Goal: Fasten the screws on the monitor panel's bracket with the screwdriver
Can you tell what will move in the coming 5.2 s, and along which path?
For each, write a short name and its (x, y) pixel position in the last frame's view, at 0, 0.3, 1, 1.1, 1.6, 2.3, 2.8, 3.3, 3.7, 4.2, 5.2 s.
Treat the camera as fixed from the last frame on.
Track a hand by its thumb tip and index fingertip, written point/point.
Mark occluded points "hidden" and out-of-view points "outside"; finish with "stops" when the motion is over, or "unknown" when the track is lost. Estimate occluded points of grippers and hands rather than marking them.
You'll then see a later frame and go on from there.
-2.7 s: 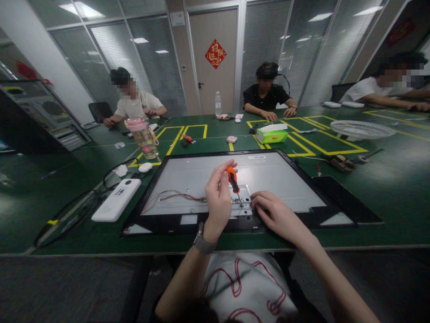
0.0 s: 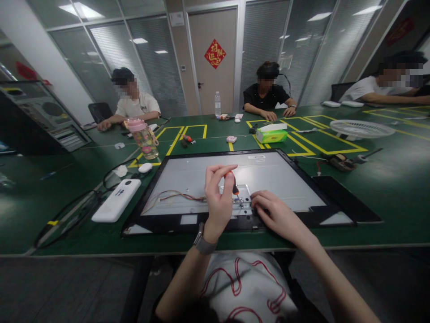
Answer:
left hand: (229, 173)/(237, 168) (223, 174)/(232, 165) (234, 173)/(236, 166) (227, 173)/(235, 163) (228, 173)/(238, 169) (232, 175)/(240, 173) (244, 179)/(243, 175) (238, 177)/(241, 173) (229, 174)/(237, 171) (238, 175)/(240, 174) (230, 174)/(239, 167)

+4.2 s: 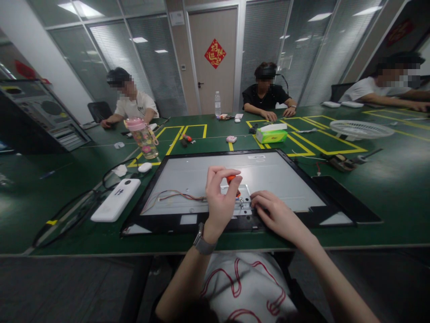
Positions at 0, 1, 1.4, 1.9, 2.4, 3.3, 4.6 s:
left hand: (238, 175)/(240, 174) (230, 174)/(239, 167) (231, 174)/(236, 160) (226, 173)/(237, 170) (237, 176)/(239, 170) (227, 173)/(235, 169) (228, 173)/(235, 165)

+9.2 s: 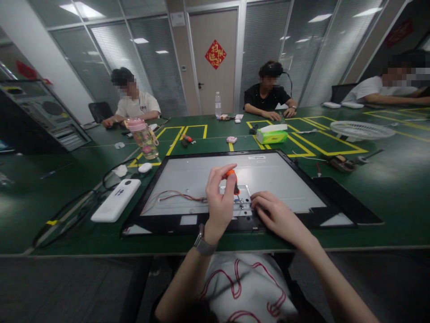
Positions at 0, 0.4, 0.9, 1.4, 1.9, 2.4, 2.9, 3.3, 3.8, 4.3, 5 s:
left hand: (231, 174)/(236, 167) (229, 174)/(234, 163) (231, 174)/(237, 165) (232, 175)/(236, 165) (232, 175)/(236, 165) (239, 177)/(238, 169) (233, 175)/(238, 169) (226, 173)/(232, 159) (231, 174)/(236, 165) (225, 174)/(233, 166) (232, 177)/(240, 169)

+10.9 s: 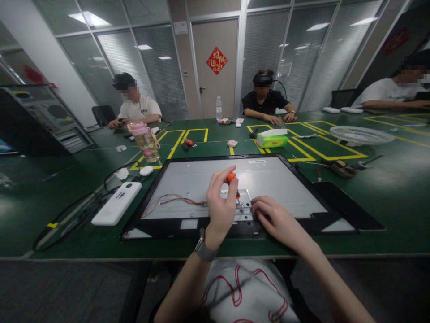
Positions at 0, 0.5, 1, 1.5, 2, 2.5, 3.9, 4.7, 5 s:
left hand: (234, 179)/(236, 168) (230, 178)/(234, 168) (231, 180)/(238, 170) (235, 180)/(240, 174) (225, 178)/(235, 171) (234, 179)/(239, 175) (230, 178)/(236, 172) (229, 180)/(237, 166) (239, 181)/(242, 171)

